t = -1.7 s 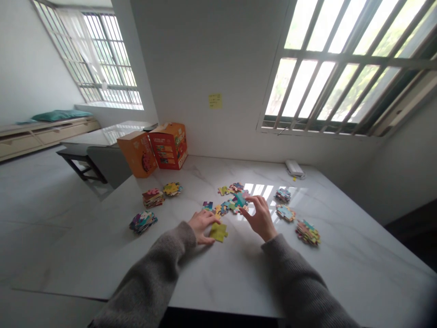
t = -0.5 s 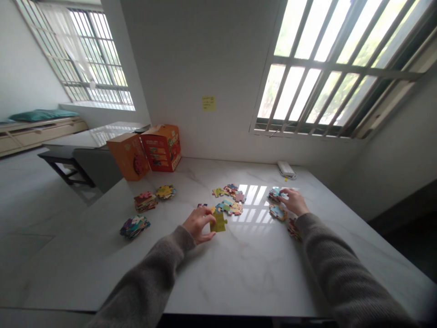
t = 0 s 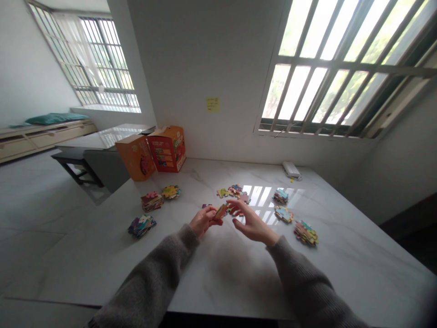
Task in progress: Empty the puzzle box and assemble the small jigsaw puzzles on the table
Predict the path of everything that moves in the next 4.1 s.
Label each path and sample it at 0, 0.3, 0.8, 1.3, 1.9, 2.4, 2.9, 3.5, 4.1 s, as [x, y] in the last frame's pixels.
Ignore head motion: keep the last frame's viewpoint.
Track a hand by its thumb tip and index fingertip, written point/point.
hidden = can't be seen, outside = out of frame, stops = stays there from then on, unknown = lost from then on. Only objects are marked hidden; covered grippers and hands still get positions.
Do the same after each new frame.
orange and yellow-green puzzle piece: [220, 213] [217, 214] [226, 221] [218, 209] [212, 204] [170, 182] [171, 190] stops
purple and blue puzzle piece: [206, 206] [206, 206] [206, 206] [206, 206] [206, 206] [206, 206] [206, 206] [208, 211] [232, 211]
left hand: [217, 211]/[218, 214] [212, 204]/[220, 212] [224, 224]/[224, 212] [216, 210]/[216, 214] [213, 210]/[209, 210] [169, 183]/[165, 183] [170, 188]/[167, 187] [203, 217]/[209, 206] [230, 221]/[233, 205]
right hand: [234, 218]/[228, 202] [224, 215]/[228, 221] [229, 214]/[227, 217] [226, 222]/[224, 210] [230, 220]/[226, 206] [231, 220]/[226, 208] [234, 217]/[231, 203] [233, 220]/[228, 207] [235, 212]/[235, 208]

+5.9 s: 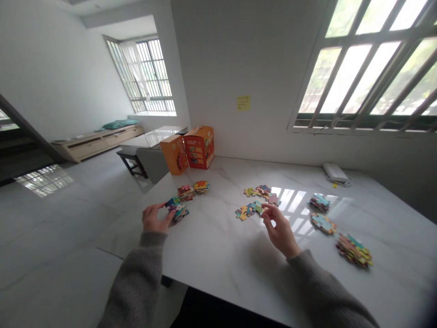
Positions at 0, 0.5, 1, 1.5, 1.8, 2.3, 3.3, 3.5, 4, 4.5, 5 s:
purple and blue puzzle piece: [173, 204] [177, 210] stops
yellow and blue puzzle piece: [242, 213] [242, 213] [242, 213] [247, 208] [257, 212] [259, 216] [258, 210] [258, 210] [259, 211] [278, 212] [322, 221]
left hand: [173, 210]/[167, 205] [173, 212]/[172, 207] [244, 219]/[236, 208] [246, 216]/[247, 208] [255, 222]/[256, 212] [254, 226]/[257, 207] [253, 220]/[253, 200] [254, 215]/[252, 200] [254, 214]/[252, 201] [253, 213]/[253, 206] [253, 216]/[255, 212]
right hand: [265, 215]/[263, 206] [264, 215]/[261, 208] [264, 216]/[260, 209] [260, 217]/[257, 209] [263, 213]/[262, 207] [266, 212]/[261, 210] [264, 215]/[261, 202] [263, 216]/[261, 201] [262, 221]/[262, 202] [283, 220]/[284, 211] [329, 227]/[333, 227]

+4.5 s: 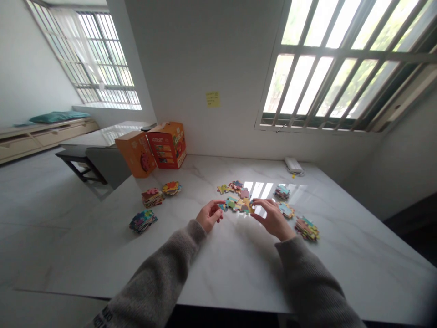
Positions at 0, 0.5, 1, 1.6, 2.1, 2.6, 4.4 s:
yellow and blue puzzle piece: [247, 207] [284, 209] stops
green and light blue puzzle piece: [231, 203] [231, 203] [231, 203] [228, 202] [222, 210] [227, 210] hidden
right hand: [253, 213]/[253, 205] [290, 213]/[293, 212] [234, 210]/[234, 203] [230, 208]/[233, 199] [230, 211]/[230, 200] [227, 211]/[229, 212] [236, 207]/[236, 197]

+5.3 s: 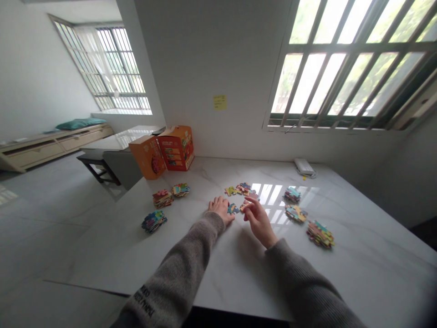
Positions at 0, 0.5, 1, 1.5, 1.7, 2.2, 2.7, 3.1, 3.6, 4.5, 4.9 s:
navy puzzle piece with orange motif: [233, 209] [238, 207] [244, 210] [227, 213] [193, 216] [149, 220] [161, 223] [154, 219] stops
yellow and red patterned puzzle piece: hidden hidden hidden hidden hidden hidden [247, 209] [249, 207] [246, 209] [237, 216] [238, 212]
left hand: [233, 215]/[229, 207] [238, 207]/[231, 207] [241, 219]/[242, 203] [221, 221]/[221, 209] [189, 223]/[186, 211] [146, 225]/[140, 219] [166, 222]/[167, 216] [229, 220]/[231, 215] [228, 220]/[232, 212] [236, 226]/[234, 210] [229, 216]/[232, 203]
right hand: [247, 208]/[245, 199] [245, 210]/[242, 203] [249, 206]/[247, 203] [246, 209]/[243, 205] [243, 214]/[238, 209] [241, 216]/[237, 210] [258, 205]/[254, 199] [249, 214]/[253, 203] [251, 210]/[248, 209] [244, 212]/[245, 220] [238, 219]/[241, 222]

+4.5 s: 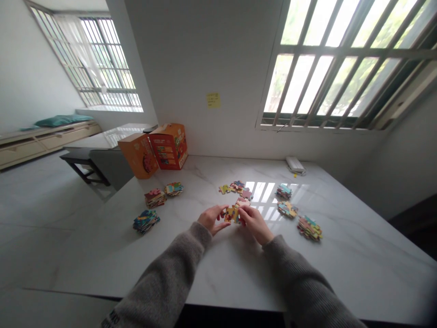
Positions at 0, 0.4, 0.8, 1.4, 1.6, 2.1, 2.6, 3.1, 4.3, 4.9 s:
yellow and red patterned puzzle piece: [231, 213] [232, 209] [227, 214] [232, 209] [232, 212] [232, 222] [288, 207] stops
pale pink puzzle piece: [242, 203] [242, 203] [242, 203] [242, 203] [242, 203] [242, 203] [242, 203] [242, 203] [231, 217] [229, 214]
left hand: [230, 223]/[228, 207] [223, 213]/[226, 201] [224, 208]/[226, 203] [226, 210]/[226, 204] [226, 210]/[227, 207] [227, 213]/[229, 211] [226, 216]/[229, 212] [223, 215]/[227, 214] [227, 211]/[231, 208] [225, 208]/[224, 204]
right hand: [237, 209]/[239, 217] [232, 216]/[235, 219] [234, 217]/[232, 209] [238, 215]/[237, 202] [237, 221]/[232, 206] [239, 227]/[233, 217] [291, 210]/[294, 205] [260, 211]/[258, 205] [239, 213]/[238, 202] [236, 219]/[234, 210]

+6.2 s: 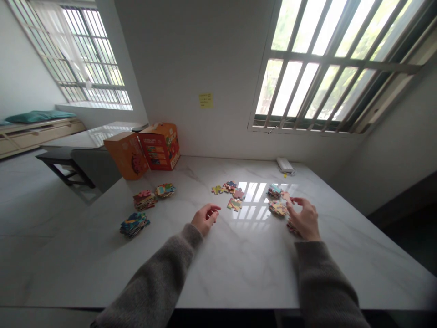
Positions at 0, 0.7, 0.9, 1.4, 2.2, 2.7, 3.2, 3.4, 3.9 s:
pale pink puzzle piece: [287, 198] [296, 222] [300, 223] [297, 225] stops
green and red puzzle piece: [234, 205] [234, 205] [234, 205] [234, 205] [234, 205] [232, 216] [221, 201] [222, 202] [224, 216]
left hand: [218, 213]/[220, 210] [221, 217]/[224, 216] [222, 218]/[225, 217] [223, 220]/[226, 218] [222, 220]/[226, 218] [220, 217]/[223, 214] [216, 204]/[213, 209] [215, 204]/[213, 209] [223, 226]/[225, 204]
right hand: [288, 204]/[291, 201] [301, 229]/[302, 225] [294, 227]/[301, 218] [292, 230]/[297, 220] [241, 213]/[239, 208] [231, 220]/[231, 209] [231, 207]/[231, 198] [231, 209]/[230, 201] [231, 210]/[228, 209]

